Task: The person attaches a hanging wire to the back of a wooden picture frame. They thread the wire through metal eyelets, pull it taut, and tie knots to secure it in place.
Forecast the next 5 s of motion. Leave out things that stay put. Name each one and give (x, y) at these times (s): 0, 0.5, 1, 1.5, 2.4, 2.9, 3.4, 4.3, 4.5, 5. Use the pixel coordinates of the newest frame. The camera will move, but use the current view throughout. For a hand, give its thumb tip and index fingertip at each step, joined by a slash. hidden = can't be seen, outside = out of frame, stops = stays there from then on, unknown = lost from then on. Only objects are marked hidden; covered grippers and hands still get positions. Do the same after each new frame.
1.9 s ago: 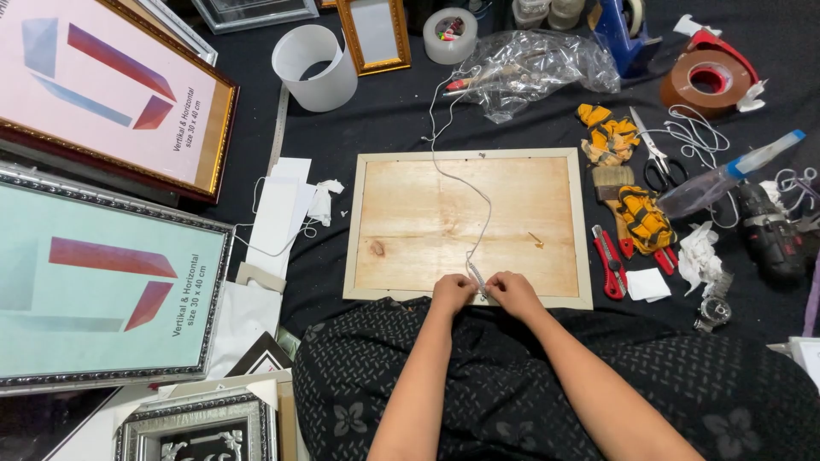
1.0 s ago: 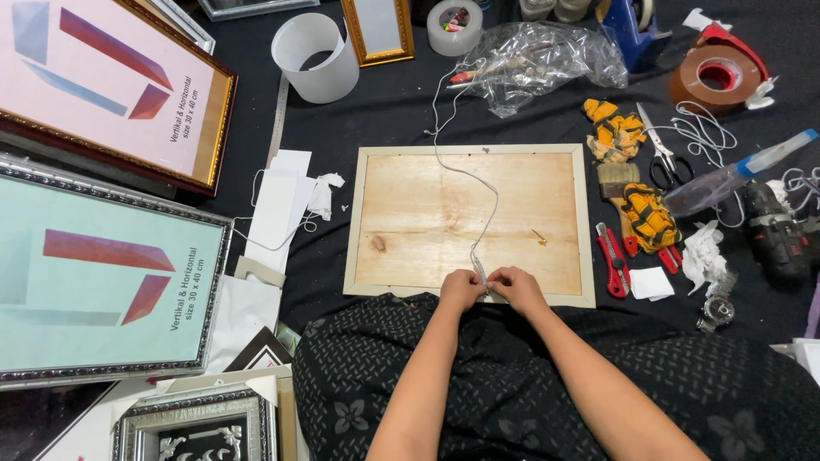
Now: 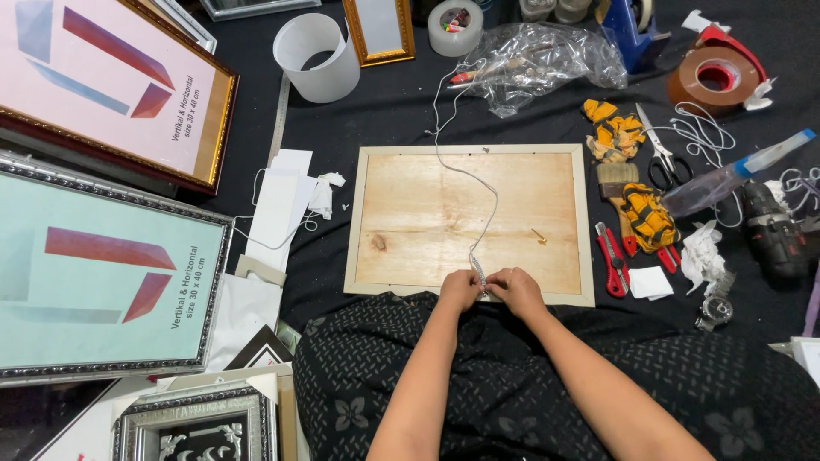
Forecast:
gray hanging wire: (491, 192) (488, 192) (488, 192) (488, 191) (489, 191) (490, 193) (489, 194) (455, 192) stops
left hand: (482, 288)/(481, 287) (480, 286)/(477, 288) (480, 287)/(475, 284) (479, 290)/(477, 289) (479, 285)/(470, 290) (460, 273)/(461, 276) (459, 275)/(458, 264) (484, 286)/(483, 280) (470, 286)/(469, 277) (465, 271)/(463, 271)
right hand: (485, 288)/(484, 283) (485, 288)/(487, 285) (484, 287)/(484, 283) (483, 282)/(483, 282) (475, 298)/(480, 286) (480, 289)/(484, 287) (490, 280)/(489, 278) (491, 279)/(492, 277) (497, 279)/(499, 277) (475, 276)/(469, 268)

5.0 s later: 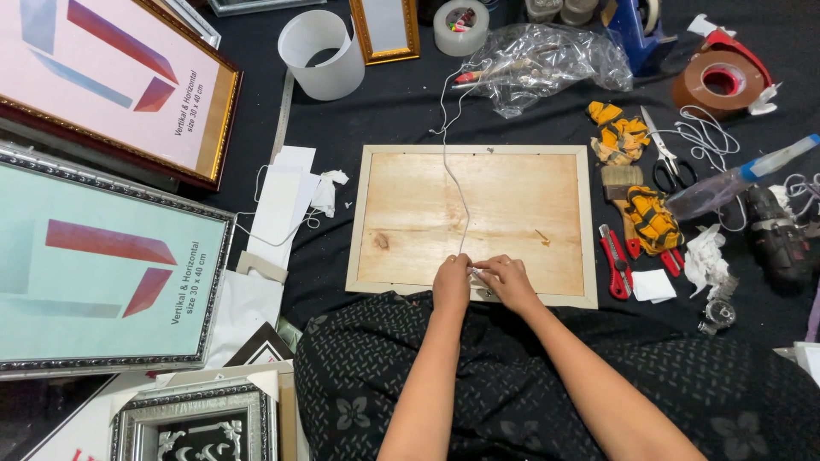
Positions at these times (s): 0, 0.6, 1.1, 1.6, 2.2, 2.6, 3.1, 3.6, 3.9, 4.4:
wooden picture frame: (473, 224) (473, 224) (473, 224) (473, 224) (473, 224) (473, 224) (473, 224) (473, 224) (474, 216) (468, 207)
left hand: (470, 268)/(468, 269) (476, 263)/(472, 268) (464, 254)/(464, 260) (479, 277)/(489, 263) (490, 283)/(487, 279) (461, 268)/(460, 269) (475, 267)/(473, 267) (470, 259)/(458, 235) (484, 277)/(461, 286) (475, 253)/(446, 276)
right hand: (480, 274)/(475, 266) (476, 271)/(476, 268) (484, 279)/(481, 276) (494, 289)/(495, 284) (493, 282)/(495, 285) (498, 269)/(497, 267) (479, 271)/(476, 268) (554, 236)/(555, 234) (576, 254)/(593, 254) (573, 230)/(584, 241)

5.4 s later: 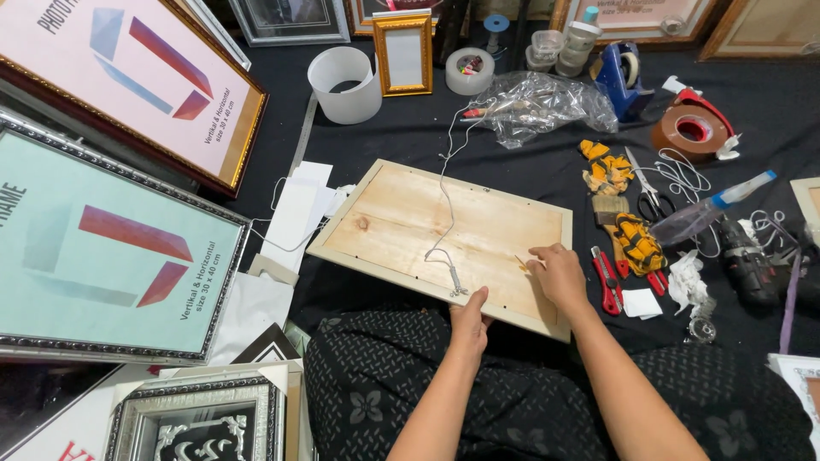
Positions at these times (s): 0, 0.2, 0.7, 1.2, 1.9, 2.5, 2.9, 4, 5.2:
wooden picture frame: (451, 243) (451, 244) (451, 246) (445, 253) (471, 305) (531, 303) (505, 310) (502, 312) (458, 270)
small yellowish-brown scrap: (523, 265) (520, 261) (555, 274) (571, 290) hidden hidden hidden hidden hidden
left hand: (490, 282)/(469, 276) (491, 282)/(469, 275) (489, 284)/(468, 277) (470, 287)/(449, 278) (388, 346)/(396, 321) (444, 307)/(454, 277) (417, 269)/(412, 250) (414, 264)/(410, 244) (420, 307)/(429, 304)
right hand: (532, 260)/(531, 251) (524, 264)/(529, 267) (561, 250)/(562, 256) (592, 273)/(590, 276) (585, 239)/(539, 250) (634, 273)/(617, 272) (589, 315)/(582, 325) (540, 351)/(526, 364) (567, 320)/(557, 333)

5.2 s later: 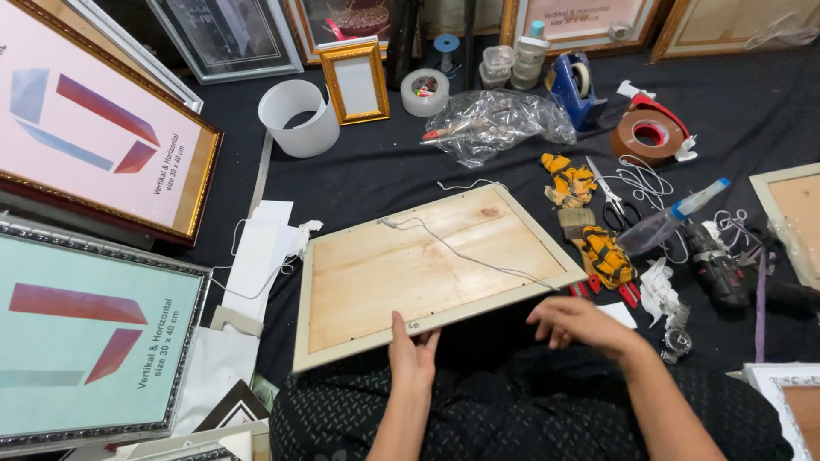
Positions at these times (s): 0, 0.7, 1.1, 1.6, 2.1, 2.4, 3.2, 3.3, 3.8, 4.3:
wooden picture frame: (429, 273) (418, 289) (411, 282) (405, 268) (451, 250) (457, 247) (460, 246) (459, 245) (460, 251) (460, 251)
gray hanging wire: (480, 262) (478, 298) (500, 285) (486, 271) (486, 271) (486, 271) (521, 265) (519, 262) (457, 265) (449, 259)
left hand: (393, 313)/(403, 309) (376, 341)/(384, 342) (374, 333)/(382, 335) (376, 311)/(380, 325) (413, 286)/(419, 295) (423, 297)/(426, 309) (429, 304)/(422, 316) (437, 299)/(416, 319) (490, 297)/(505, 302) (500, 268)/(509, 281)
right hand: (537, 311)/(530, 325) (551, 267)/(546, 268) (579, 252)/(566, 246) (537, 262)/(539, 277) (585, 261)/(588, 276) (592, 252)/(594, 261) (647, 244)/(626, 252) (584, 241)/(580, 255) (410, 324)/(411, 306) (481, 308)/(478, 299)

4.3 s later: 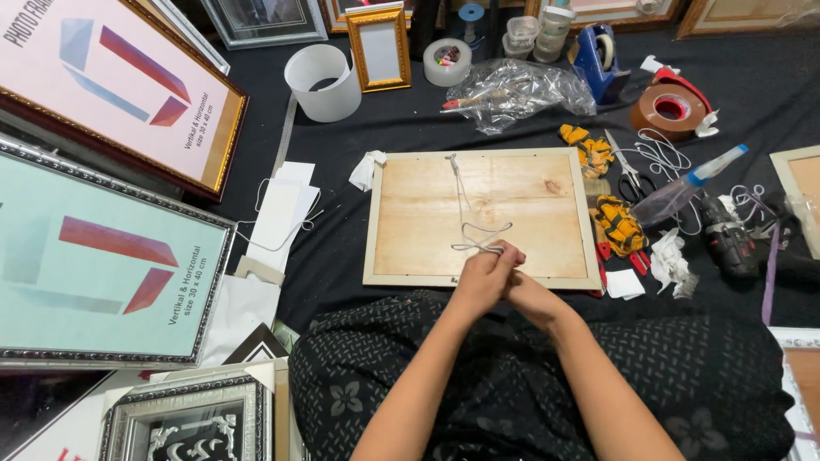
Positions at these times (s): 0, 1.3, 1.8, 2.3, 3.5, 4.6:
gray hanging wire: (469, 232) (473, 214) (468, 216) (472, 214) (474, 214) (449, 247)
left hand: (516, 248)/(524, 262) (474, 307)/(475, 308) (450, 294)/(450, 285) (447, 302)/(455, 298) (459, 302)/(458, 298) (451, 293)/(454, 272)
right hand: (494, 290)/(491, 281) (517, 279)/(523, 259) (477, 307)/(477, 302) (474, 301)/(475, 302) (466, 304)/(468, 302) (531, 244)/(519, 244)

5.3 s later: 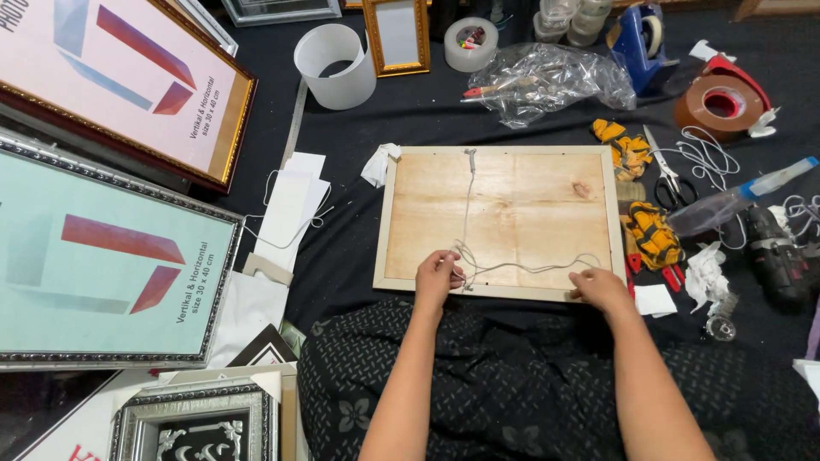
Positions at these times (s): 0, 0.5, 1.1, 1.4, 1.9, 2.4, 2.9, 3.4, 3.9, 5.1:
gray hanging wire: (477, 262) (510, 250) (489, 279) (487, 282) (486, 280) (496, 263) (501, 243) stops
left hand: (449, 257)/(458, 256) (515, 244)/(523, 247) (472, 273)/(459, 274) (466, 282)/(463, 282) (456, 282)/(459, 281) (463, 276)/(462, 278) (460, 273)/(460, 277) (488, 293)/(477, 301) (465, 282)/(462, 286) (453, 261)/(458, 256)
right hand: (562, 276)/(575, 278) (508, 290)/(504, 270) (506, 273)/(501, 271) (510, 271)/(505, 271) (517, 268)/(511, 266) (585, 237)/(587, 228) (516, 284)/(515, 299) (513, 284)/(510, 298) (529, 275)/(525, 293) (511, 277)/(504, 292)

